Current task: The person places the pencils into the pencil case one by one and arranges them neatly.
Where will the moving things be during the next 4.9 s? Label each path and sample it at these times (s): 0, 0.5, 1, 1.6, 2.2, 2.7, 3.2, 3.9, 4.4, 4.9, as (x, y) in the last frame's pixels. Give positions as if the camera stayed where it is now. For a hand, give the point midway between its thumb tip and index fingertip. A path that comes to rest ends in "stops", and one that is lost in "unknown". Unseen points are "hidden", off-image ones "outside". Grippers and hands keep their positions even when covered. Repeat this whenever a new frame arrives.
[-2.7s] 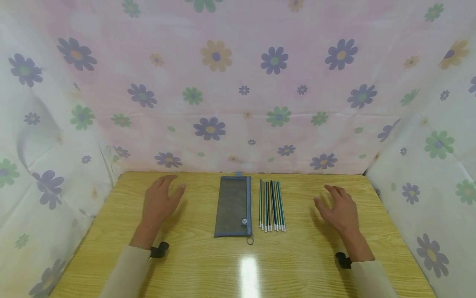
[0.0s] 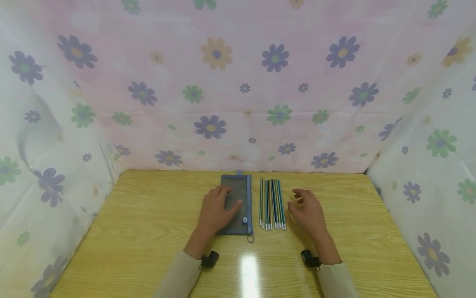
green striped pencil: (283, 204) (283, 204) (283, 204) (283, 204) (283, 204) (284, 205) (282, 203) (274, 202) (266, 203) (260, 201)
left hand: (231, 196) (240, 198) (245, 201) stops
right hand: (286, 197) (280, 197) (278, 198) (279, 205) (278, 208) (279, 208) (277, 208) (268, 206) (263, 205) (257, 204)

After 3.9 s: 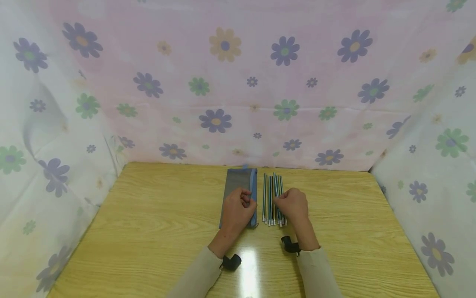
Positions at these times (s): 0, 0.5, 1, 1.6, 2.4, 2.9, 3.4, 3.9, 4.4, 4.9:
green striped pencil: (277, 199) (270, 199) (264, 197) (259, 197) (255, 197) hidden hidden hidden hidden hidden
right hand: (272, 203) (266, 201) (261, 200) (254, 197) (251, 196) (251, 196) (257, 193) (266, 191) (274, 190) (279, 194)

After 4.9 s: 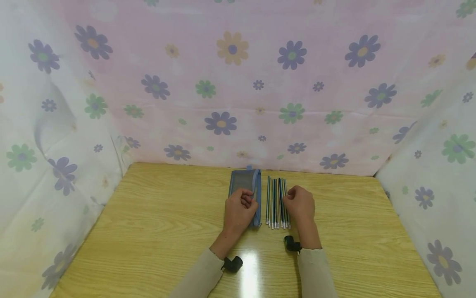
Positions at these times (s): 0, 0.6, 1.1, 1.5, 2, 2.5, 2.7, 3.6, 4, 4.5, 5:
green striped pencil: (287, 203) (287, 203) (289, 204) (289, 204) (287, 202) (280, 200) (275, 200) (267, 198) (264, 198) (261, 198) (259, 199)
right hand: (283, 197) (282, 204) (284, 205) (284, 204) (282, 203) (275, 202) (271, 201) (263, 196) (259, 195) stops

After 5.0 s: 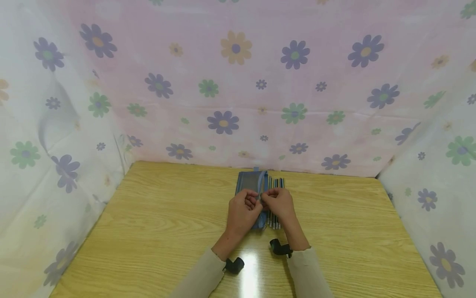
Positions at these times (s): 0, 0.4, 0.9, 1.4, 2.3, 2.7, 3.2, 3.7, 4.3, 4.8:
right hand: (257, 195) (260, 193) (269, 192) (277, 192) (282, 197) (282, 198) (282, 201) stops

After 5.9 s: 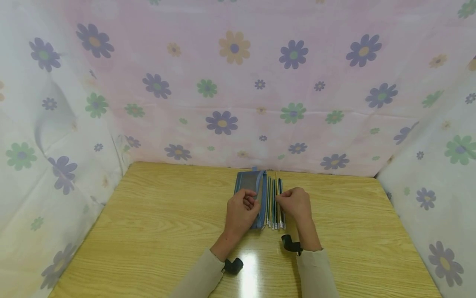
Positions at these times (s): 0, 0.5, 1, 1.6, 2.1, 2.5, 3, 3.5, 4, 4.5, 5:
yellow striped pencil: (277, 199) (272, 199) (268, 200) (265, 199) (262, 198) (261, 199) hidden hidden hidden hidden hidden
right hand: (274, 200) (269, 198) (263, 197) (260, 196) (258, 196) (258, 195) (263, 192) (269, 192) (276, 193) (279, 196) (279, 200)

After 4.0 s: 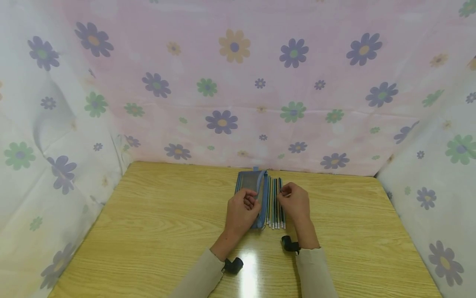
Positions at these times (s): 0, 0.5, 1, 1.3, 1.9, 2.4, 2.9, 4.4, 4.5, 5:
blue striped pencil: (283, 202) (283, 202) (283, 202) (285, 202) (287, 203) (287, 202) (282, 199) (266, 199) (265, 199) (261, 199)
right hand: (276, 193) (279, 196) (279, 199) (278, 204) (280, 205) (281, 204) (276, 202) (261, 196) stops

